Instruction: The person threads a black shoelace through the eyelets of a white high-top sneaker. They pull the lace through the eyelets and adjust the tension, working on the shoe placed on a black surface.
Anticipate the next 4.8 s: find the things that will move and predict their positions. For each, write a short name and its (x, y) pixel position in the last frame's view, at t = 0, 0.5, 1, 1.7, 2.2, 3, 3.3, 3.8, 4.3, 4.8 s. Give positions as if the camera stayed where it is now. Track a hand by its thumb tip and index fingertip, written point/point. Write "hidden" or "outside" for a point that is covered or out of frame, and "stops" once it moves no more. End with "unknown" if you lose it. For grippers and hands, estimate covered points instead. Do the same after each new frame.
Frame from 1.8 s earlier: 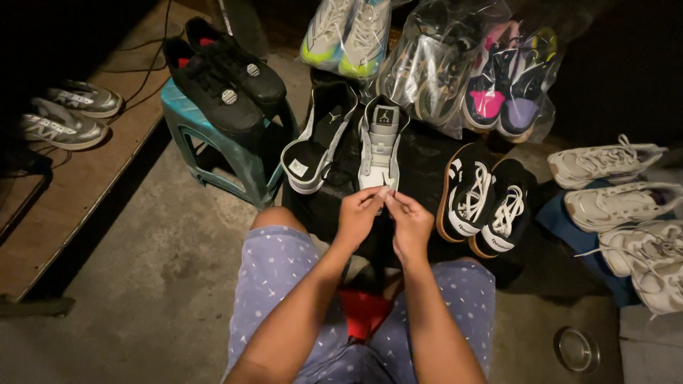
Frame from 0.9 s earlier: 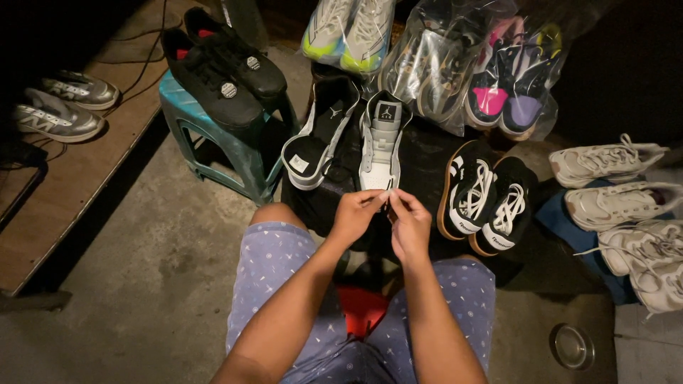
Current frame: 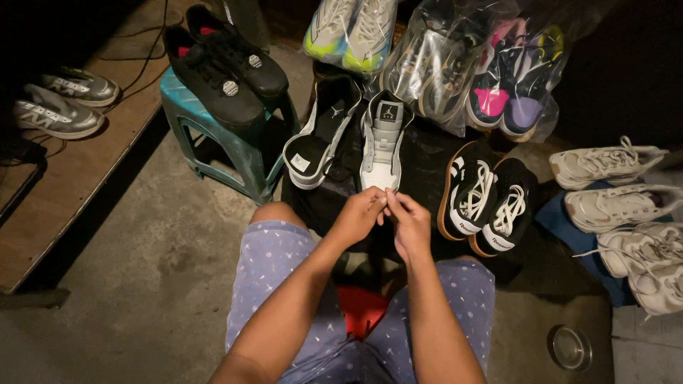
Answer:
black shoelace: (386, 201) (393, 200) (389, 196) (395, 204) (390, 207) (401, 203) (388, 202) (391, 203) (400, 200) (403, 201)
right hand: (388, 193)/(388, 194) (398, 192)/(397, 203) (396, 194)/(390, 188) (403, 188)/(399, 201) (392, 192)/(390, 209) (421, 188)/(415, 197) (393, 190)/(393, 205) (403, 187)/(399, 203) (417, 184)/(407, 199) (423, 187)/(411, 198)

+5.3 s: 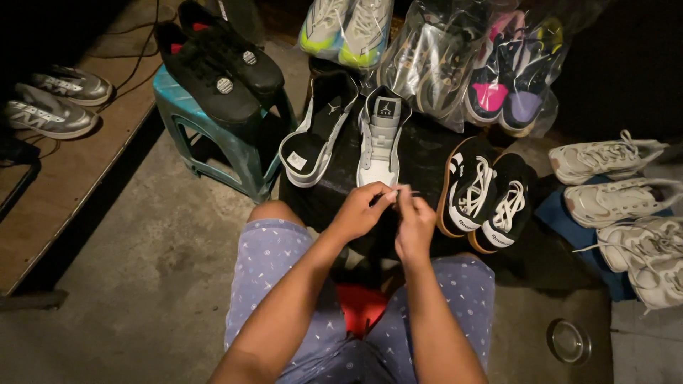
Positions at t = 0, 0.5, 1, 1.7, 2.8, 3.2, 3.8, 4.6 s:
left hand: (396, 192)/(397, 198) (395, 192)/(398, 198) (390, 195)/(392, 201) (392, 192)/(397, 195) (391, 195)/(392, 197) (391, 193)/(392, 197) (382, 179)/(400, 192) (377, 174)/(387, 183)
right hand: (402, 183)/(394, 199) (399, 184)/(391, 201) (415, 183)/(404, 195) (391, 182)/(383, 188) (424, 180)/(416, 191) (414, 184)/(412, 196) (413, 181)/(406, 188) (397, 199)/(393, 200)

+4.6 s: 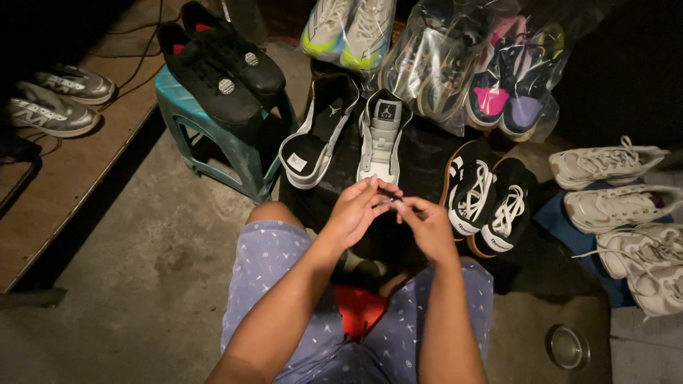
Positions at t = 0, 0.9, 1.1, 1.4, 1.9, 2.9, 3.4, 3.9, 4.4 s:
black shoelace: (393, 199) (406, 193) (403, 194) (401, 193) (395, 189) (386, 186) (392, 179) (389, 171) (381, 164)
left hand: (377, 177)/(387, 185) (394, 166)/(390, 197) (408, 161)/(394, 197) (389, 143)/(371, 169) (348, 159)/(344, 175) (316, 151)/(323, 165) (311, 147)/(320, 154) (320, 145)/(333, 149) (348, 150)/(355, 151)
right hand: (397, 202)/(392, 203) (430, 188)/(422, 196) (411, 189)/(404, 198) (432, 187)/(428, 199) (447, 190)/(443, 202) (457, 191)/(452, 200) (467, 191)/(461, 199) (468, 186)/(461, 187) (444, 164)/(444, 162)

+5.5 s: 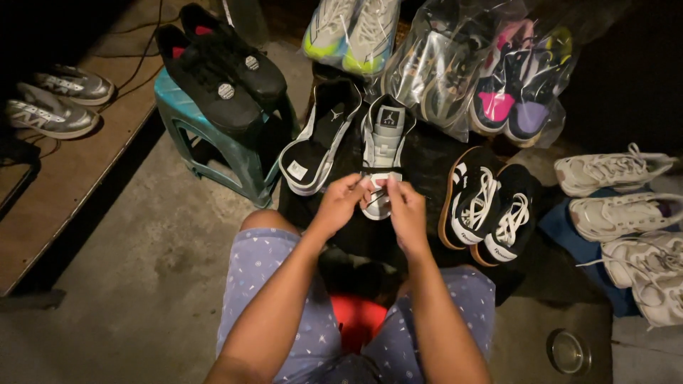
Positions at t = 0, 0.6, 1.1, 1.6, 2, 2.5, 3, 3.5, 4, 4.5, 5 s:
black shoelace: (379, 187) (384, 194) (393, 190) (430, 193) (404, 187) (401, 199) (398, 191) (396, 187) (398, 185) stops
left hand: (366, 180)/(372, 186) (363, 187)/(362, 189) (362, 177)/(369, 186) (427, 195)/(413, 193) (411, 200)/(415, 192) (382, 208)/(383, 213) (387, 205)/(387, 201) (391, 200)/(386, 178) (404, 202)/(393, 177) (417, 209)/(403, 186) (392, 187)/(385, 176)
right hand: (390, 179)/(378, 183) (429, 184)/(419, 182) (508, 197)/(497, 186) (494, 199)/(472, 197) (419, 192)/(410, 196) (462, 192)/(449, 188) (428, 198)/(423, 203) (416, 185)/(417, 186) (424, 182)/(417, 187) (412, 184)/(412, 176) (406, 188)/(406, 180)

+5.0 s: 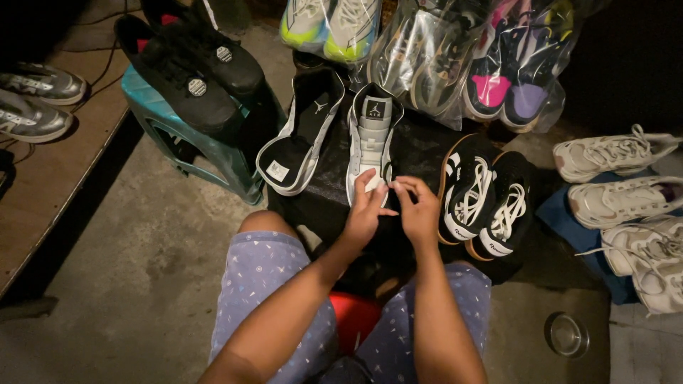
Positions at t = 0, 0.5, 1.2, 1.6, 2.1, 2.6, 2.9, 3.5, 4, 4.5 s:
black shoelace: (390, 182) (392, 181) (386, 174) (383, 171) (381, 175) (382, 175) (384, 175) (382, 175) (367, 174) (379, 177)
left hand: (380, 185)/(373, 172) (359, 167)/(367, 161) (367, 179)/(377, 169) (369, 177)/(380, 167) (375, 176)/(380, 168) (378, 178)/(381, 167) (379, 175)/(380, 173) (371, 172)/(376, 170) (349, 178)/(354, 180) (371, 179)/(373, 174)
right hand: (395, 185)/(395, 176) (398, 180)/(398, 178) (392, 176)/(391, 175) (390, 167)/(388, 167) (385, 172)/(389, 169) (383, 175)/(387, 172) stops

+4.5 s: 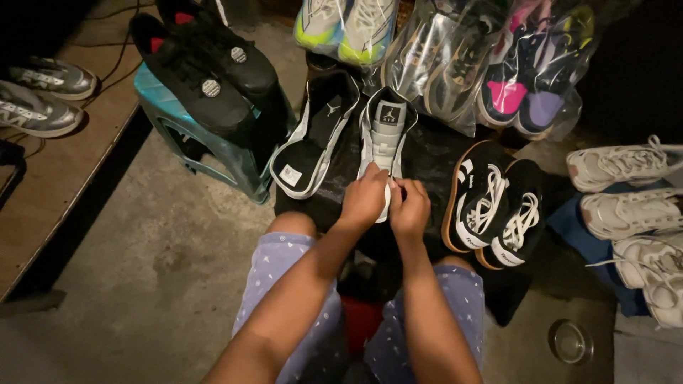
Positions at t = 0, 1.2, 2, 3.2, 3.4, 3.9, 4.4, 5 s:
black shoelace: (392, 181) (381, 178) (374, 179) (380, 179) (378, 181) (381, 186) (387, 182) (381, 187)
left hand: (383, 183)/(385, 177) (368, 178)/(363, 180) (358, 181)/(354, 180) (369, 192)/(371, 179) (369, 196)/(370, 182) (373, 199)/(370, 197) (376, 186)/(370, 192) (376, 198)/(365, 196)
right hand: (392, 181)/(396, 182) (395, 182)/(396, 179) (394, 183)/(395, 180) (392, 203)/(389, 182) (388, 207)/(388, 185) (380, 213)/(391, 192) (374, 211)/(394, 186) (374, 213)/(393, 193)

